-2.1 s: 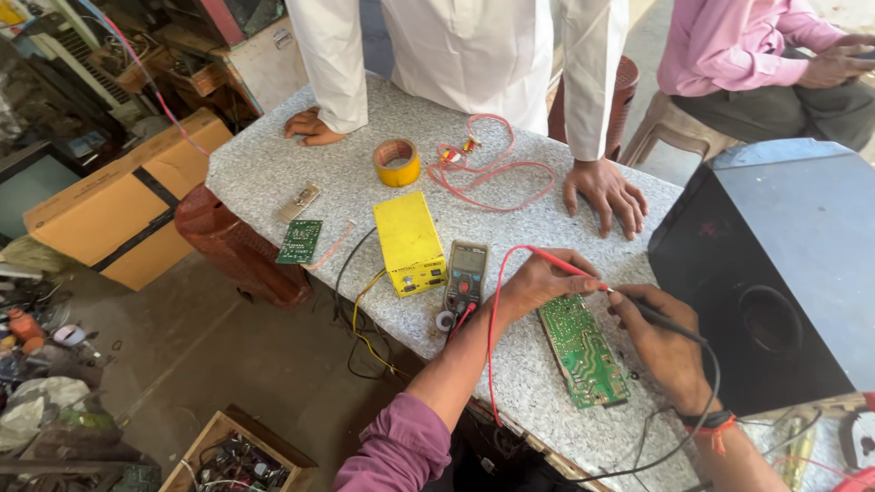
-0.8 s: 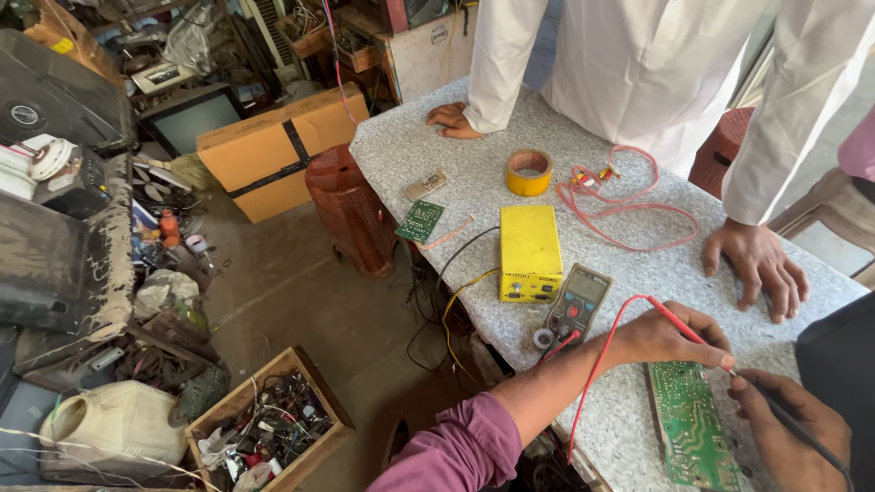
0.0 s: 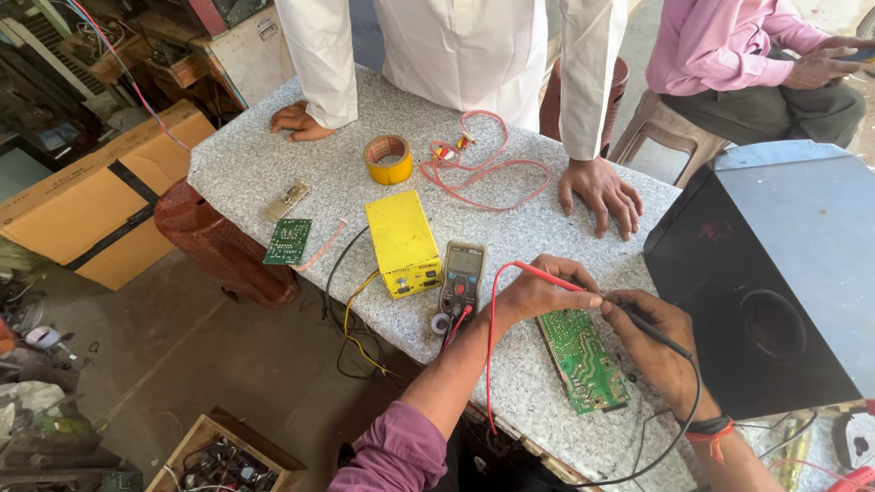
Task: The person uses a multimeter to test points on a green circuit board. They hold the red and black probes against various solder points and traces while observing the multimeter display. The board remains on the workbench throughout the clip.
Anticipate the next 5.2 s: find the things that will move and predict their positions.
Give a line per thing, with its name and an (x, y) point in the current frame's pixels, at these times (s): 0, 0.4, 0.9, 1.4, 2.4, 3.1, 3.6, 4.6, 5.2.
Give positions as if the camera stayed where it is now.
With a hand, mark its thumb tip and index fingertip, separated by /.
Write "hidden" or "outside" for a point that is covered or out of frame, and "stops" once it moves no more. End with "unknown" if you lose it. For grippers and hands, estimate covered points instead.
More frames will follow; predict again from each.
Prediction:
red multimeter probe: (550, 277) (547, 277) (547, 278) (547, 279) (549, 286) (547, 278) (575, 267) (546, 259) (548, 260)
black multimeter probe: (651, 331) (645, 330) (639, 335) (639, 335) (636, 335) (638, 336) (652, 334) (621, 342) (618, 339)
left hand: (596, 304)/(597, 296) (592, 304)/(587, 302) (594, 306)/(586, 306) (593, 306)/(585, 306) (594, 313)/(585, 309) (597, 301)/(581, 308) (585, 289)/(594, 278) (562, 271)/(567, 280) (560, 268)/(565, 276)
right hand: (605, 308)/(606, 301) (604, 310)/(603, 303) (600, 312)/(603, 305) (599, 314)/(603, 304) (601, 317)/(606, 307) (600, 315)/(604, 305) (611, 308)/(610, 302) (587, 316)/(588, 311) (588, 322)/(586, 308)

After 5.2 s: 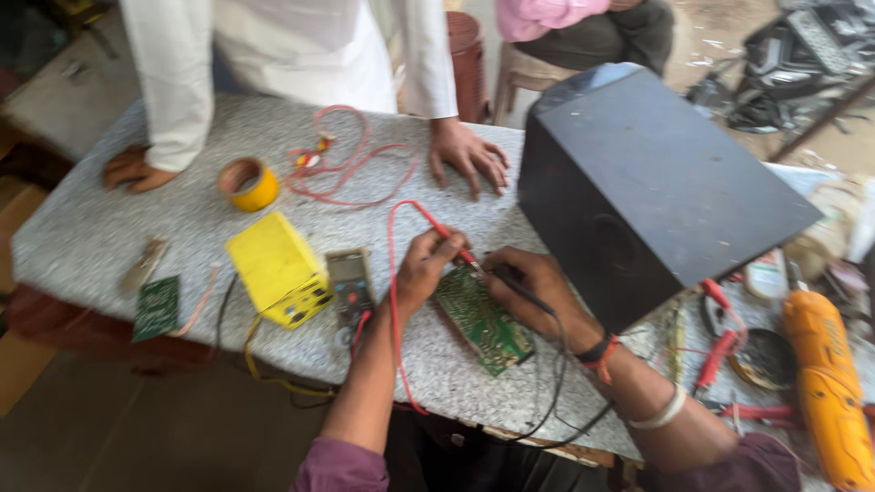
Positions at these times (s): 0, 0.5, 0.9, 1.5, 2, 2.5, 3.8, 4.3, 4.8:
red multimeter probe: (446, 234) (453, 230) (455, 225) (462, 221) (464, 222) (461, 219) (456, 212) stops
black multimeter probe: (520, 288) (529, 289) (534, 290) (541, 281) (540, 285) (537, 282) (553, 249) (554, 256) (546, 269)
left hand: (458, 238)/(466, 243) (469, 236)/(478, 242) (470, 233)/(480, 243) (479, 227)/(487, 233) (482, 228)/(489, 235) (482, 223)/(487, 229) (475, 214)/(474, 226) stops
right hand: (489, 282)/(485, 269) (493, 280)/(489, 270) (494, 280)/(492, 269) (502, 274)/(498, 264) (500, 278)/(496, 266) (500, 277)/(497, 266) (527, 244)/(512, 244) (523, 260)/(506, 264) (513, 278)/(501, 285)

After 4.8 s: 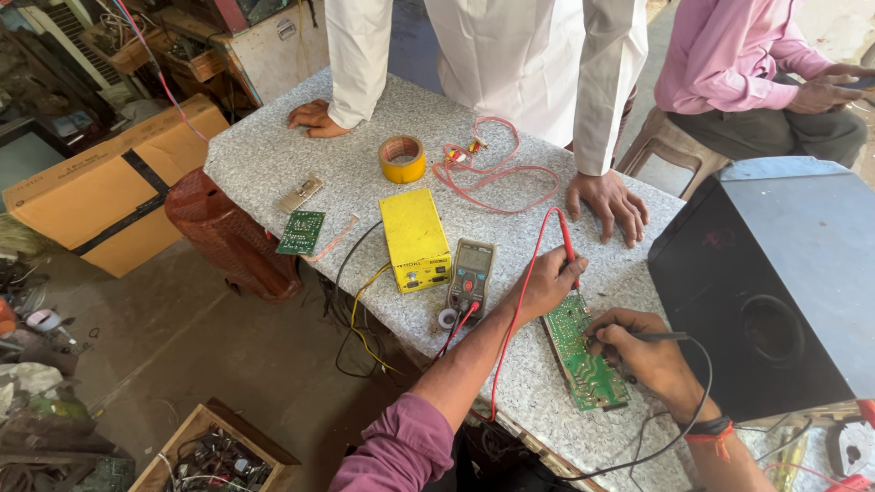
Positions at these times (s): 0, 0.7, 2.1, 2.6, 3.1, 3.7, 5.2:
right hand: (605, 332)/(588, 334) (595, 318)/(583, 314) (597, 329)/(586, 319) (598, 334)/(584, 327) (601, 336)/(584, 334) (603, 338)/(586, 339) (606, 329)/(590, 330)

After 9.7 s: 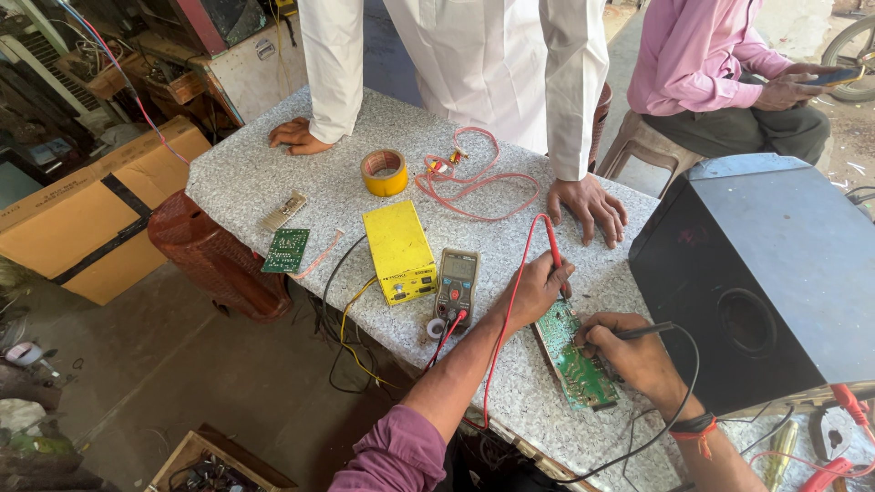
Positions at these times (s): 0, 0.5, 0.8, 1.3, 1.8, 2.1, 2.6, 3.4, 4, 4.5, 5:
red multimeter probe: (555, 253) (556, 255) (554, 254) (555, 252) (555, 252) (556, 253) (555, 253) (553, 251) (553, 265) (551, 270) (554, 275)
black multimeter probe: (630, 333) (630, 333) (630, 333) (630, 333) (630, 334) (631, 332) (630, 332) (641, 316) (628, 334) (626, 339) (638, 330)
left hand: (572, 267)/(566, 273) (573, 266)/(566, 273) (572, 267)/(566, 273) (572, 266)/(565, 273) (572, 267)/(567, 273) (572, 267)/(566, 273) (572, 266)/(566, 273) (572, 263)/(577, 269) (580, 286)/(579, 283) (585, 293)/(579, 293) (587, 304)/(590, 295)
right hand: (592, 335)/(580, 343) (592, 334)/(580, 344) (592, 334)/(581, 343) (591, 334)/(579, 342) (592, 334)/(580, 342) (592, 333)/(580, 343) (592, 333)/(580, 341) (614, 294)/(611, 280) (588, 312)/(588, 310) (592, 311)/(592, 311) (600, 305)/(593, 307)

